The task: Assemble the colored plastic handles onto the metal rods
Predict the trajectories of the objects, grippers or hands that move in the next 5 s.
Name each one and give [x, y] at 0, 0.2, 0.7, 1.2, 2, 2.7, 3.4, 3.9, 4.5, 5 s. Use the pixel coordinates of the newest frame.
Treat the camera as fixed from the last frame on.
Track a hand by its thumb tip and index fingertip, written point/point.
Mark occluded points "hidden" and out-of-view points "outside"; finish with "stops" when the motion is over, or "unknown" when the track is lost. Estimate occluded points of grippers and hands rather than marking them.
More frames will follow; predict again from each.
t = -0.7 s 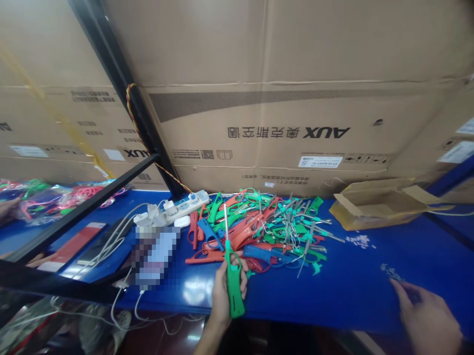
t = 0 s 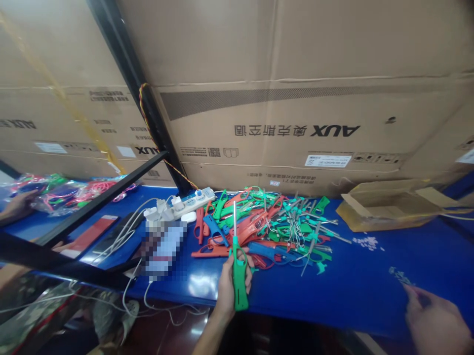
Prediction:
green utility lighter with metal rod: [238, 259] [241, 260] [246, 259] [244, 265] [243, 282] [239, 288] [244, 281] stops
small dark screwdriver: [423, 300] [425, 301] [303, 307] [300, 281] [298, 281] [295, 288] [299, 283] [298, 286] hidden hidden
left hand: [236, 251]/[248, 252] [238, 252]/[250, 251] [255, 262]/[252, 250] [256, 268]/[250, 252] [260, 287]/[253, 273] [225, 315]/[225, 311] [265, 284]/[270, 272] [265, 288]/[269, 277] stops
right hand: [407, 284]/[408, 292] [407, 288]/[406, 293] [285, 291]/[283, 298] [285, 271]/[282, 274] [285, 270]/[280, 271] [280, 278]/[277, 282] [287, 273]/[285, 276] [288, 274]/[284, 280] [285, 275]/[281, 283] [298, 257]/[292, 241]

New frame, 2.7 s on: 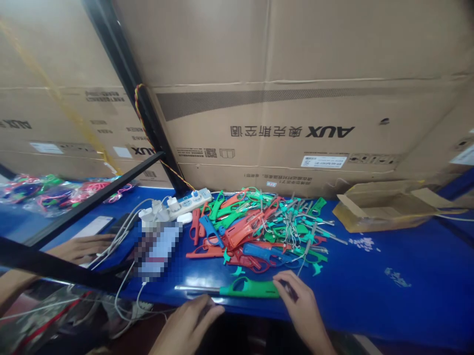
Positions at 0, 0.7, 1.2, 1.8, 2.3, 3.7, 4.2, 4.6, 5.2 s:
small dark screwdriver: [290, 290] [294, 285] [293, 288] hidden hidden [314, 266] stops
left hand: [218, 318]/[219, 314] [260, 287]/[265, 274] [260, 291]/[264, 279] [261, 290]/[264, 279] [261, 288]/[264, 278] [265, 297]/[266, 291] stops
right hand: [274, 280]/[272, 284] [282, 274]/[280, 278] [283, 276]/[279, 282] [280, 277]/[277, 285] [293, 258]/[288, 242] [306, 264]/[308, 250] stops

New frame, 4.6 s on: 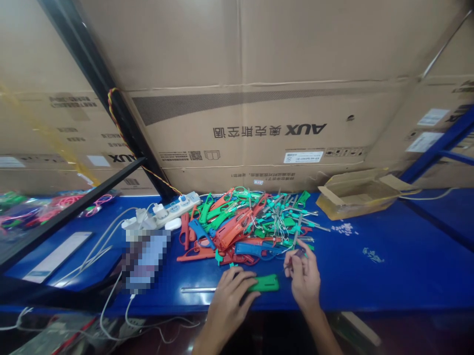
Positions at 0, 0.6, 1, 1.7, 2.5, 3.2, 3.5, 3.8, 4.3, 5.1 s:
left hand: [257, 292]/[259, 283] [258, 292]/[259, 283] [259, 291]/[260, 282] [256, 291]/[259, 281] [279, 290]/[276, 278] stops
right hand: [294, 254]/[295, 239] [293, 255]/[293, 239] [291, 260]/[294, 241] [292, 269]/[281, 254] [276, 271]/[267, 257] [290, 267]/[277, 257] [284, 270]/[275, 265] [286, 271]/[276, 267] [290, 273]/[279, 268] [284, 273]/[281, 269]

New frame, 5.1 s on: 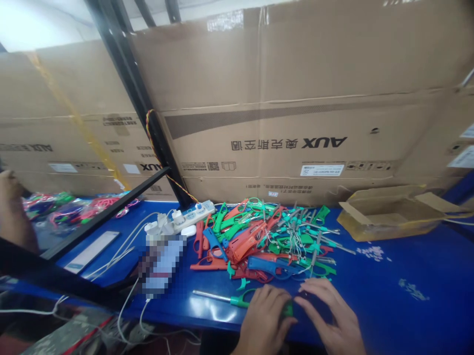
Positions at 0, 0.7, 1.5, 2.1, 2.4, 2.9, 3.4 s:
right hand: [301, 297]/[298, 291] [302, 297]/[292, 288] [302, 298]/[293, 285] [302, 301]/[291, 290] [302, 298]/[291, 282] [299, 298]/[290, 287] [304, 297]/[292, 281]

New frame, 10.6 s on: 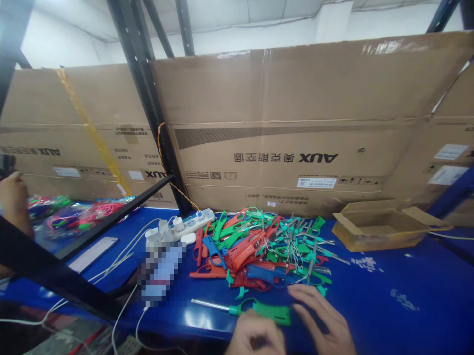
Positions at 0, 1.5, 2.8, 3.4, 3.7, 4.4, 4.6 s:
left hand: [284, 348]/[284, 340] [283, 326]/[282, 306] [281, 325]/[281, 306] stops

